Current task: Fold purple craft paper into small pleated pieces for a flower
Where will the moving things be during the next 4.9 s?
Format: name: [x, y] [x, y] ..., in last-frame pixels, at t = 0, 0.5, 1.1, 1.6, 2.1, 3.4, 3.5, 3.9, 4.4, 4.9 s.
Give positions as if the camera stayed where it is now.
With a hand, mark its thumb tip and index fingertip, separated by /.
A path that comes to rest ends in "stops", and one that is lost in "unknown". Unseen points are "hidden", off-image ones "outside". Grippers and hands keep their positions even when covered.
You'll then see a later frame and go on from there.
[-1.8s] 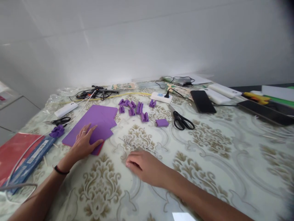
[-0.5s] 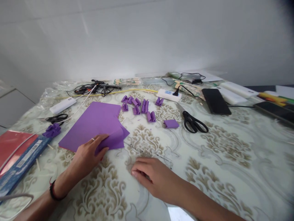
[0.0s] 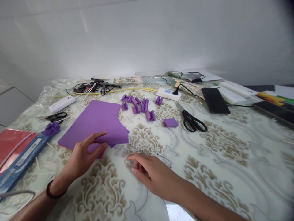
small purple paper sheet: [112, 134] [113, 136] [118, 149] [117, 186] [123, 182] [121, 176] [121, 175] [123, 167] [129, 168] [130, 165]
left hand: [106, 143]/[106, 133] [105, 144]/[105, 135] [107, 150]/[110, 139] [107, 157]/[114, 139] [114, 173]/[120, 144] [116, 170]/[123, 157] [118, 167]/[123, 156] [120, 161]/[124, 152] [127, 178]/[134, 162] [127, 178]/[133, 152]
right hand: [133, 169]/[126, 161] [134, 169]/[126, 160] [136, 157]/[133, 140] [136, 160]/[135, 160] [146, 164]/[136, 168] [130, 190]/[124, 173] [130, 186]/[125, 172] [131, 180]/[131, 180] [131, 162]/[133, 171] [135, 156]/[138, 168]

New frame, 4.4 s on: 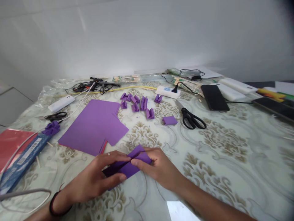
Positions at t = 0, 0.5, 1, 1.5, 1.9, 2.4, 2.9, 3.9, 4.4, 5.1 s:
small purple paper sheet: [128, 165] [129, 162] [130, 163] [130, 163] [130, 164] [128, 159] [127, 158] [128, 162] stops
left hand: [126, 175]/[133, 159] [126, 175]/[132, 150] [127, 172]/[134, 151] [125, 167]/[133, 152] [126, 170]/[135, 153] [120, 162]/[129, 148] [119, 160]/[128, 148] [121, 163]/[130, 149] stops
right hand: [130, 159]/[131, 168] [134, 154]/[136, 165] [135, 152]/[144, 165] [134, 155]/[141, 167] [134, 155]/[140, 166] [136, 149]/[136, 149] [136, 147]/[136, 159] [135, 149]/[142, 163] [136, 149]/[142, 165] [137, 149]/[142, 166]

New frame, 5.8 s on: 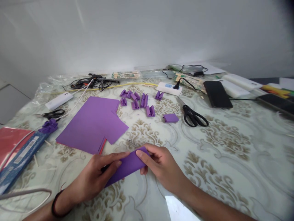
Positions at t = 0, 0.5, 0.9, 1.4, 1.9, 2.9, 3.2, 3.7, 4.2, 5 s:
small purple paper sheet: [128, 165] [128, 166] [129, 166] [130, 159] [130, 155] [132, 154] [131, 157] [129, 163] [128, 165] [128, 165]
left hand: [120, 162]/[130, 152] [123, 166]/[131, 153] [123, 166]/[132, 152] [122, 163]/[129, 150] [118, 157]/[121, 145] [121, 157]/[123, 158] [122, 159]/[127, 149] [123, 164]/[131, 152] [125, 167]/[134, 152] [124, 165]/[135, 151]
right hand: [135, 150]/[140, 163] [135, 150]/[144, 163] [135, 152]/[140, 163] [140, 144]/[142, 156] [144, 141]/[143, 152] [144, 140]/[146, 153] [141, 142]/[143, 155] [137, 147]/[140, 160] [135, 149]/[136, 160] [136, 149]/[135, 158]

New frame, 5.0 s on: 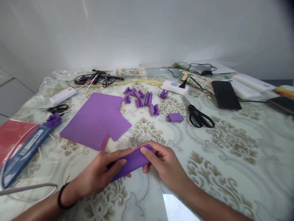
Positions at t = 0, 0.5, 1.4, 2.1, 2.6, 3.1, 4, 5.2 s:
small purple paper sheet: [131, 162] [131, 163] [129, 157] [129, 157] [130, 152] [129, 156] [129, 158] [128, 159]
left hand: [127, 162]/[138, 149] [127, 162]/[137, 148] [126, 157]/[132, 144] [126, 157]/[132, 144] [124, 154]/[129, 143] [123, 156]/[130, 146] [123, 159]/[135, 150] [123, 159]/[132, 145]
right hand: [140, 147]/[138, 155] [139, 146]/[140, 157] [141, 143]/[146, 160] [142, 142]/[145, 157] [145, 139]/[144, 149] [142, 141]/[144, 155] [140, 144]/[144, 158] [144, 139]/[140, 158]

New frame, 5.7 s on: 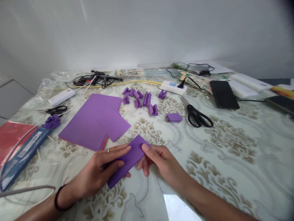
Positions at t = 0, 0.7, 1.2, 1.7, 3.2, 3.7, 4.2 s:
right hand: [140, 144]/[139, 168] [136, 147]/[135, 175] [142, 143]/[140, 169] [142, 142]/[140, 167] [135, 151]/[135, 178] [134, 152]/[134, 177] [132, 155]/[133, 178]

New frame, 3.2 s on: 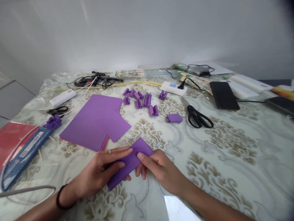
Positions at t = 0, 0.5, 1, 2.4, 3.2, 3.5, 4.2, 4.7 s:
small purple paper sheet: [129, 162] [129, 162] [129, 163] [130, 158] [131, 155] [131, 155] [131, 162] [130, 163]
right hand: [136, 152]/[135, 179] [134, 152]/[134, 177] [133, 155]/[134, 179] [134, 154]/[135, 178] [141, 145]/[139, 169] [142, 143]/[144, 166] [141, 144]/[151, 166] [140, 144]/[148, 165]

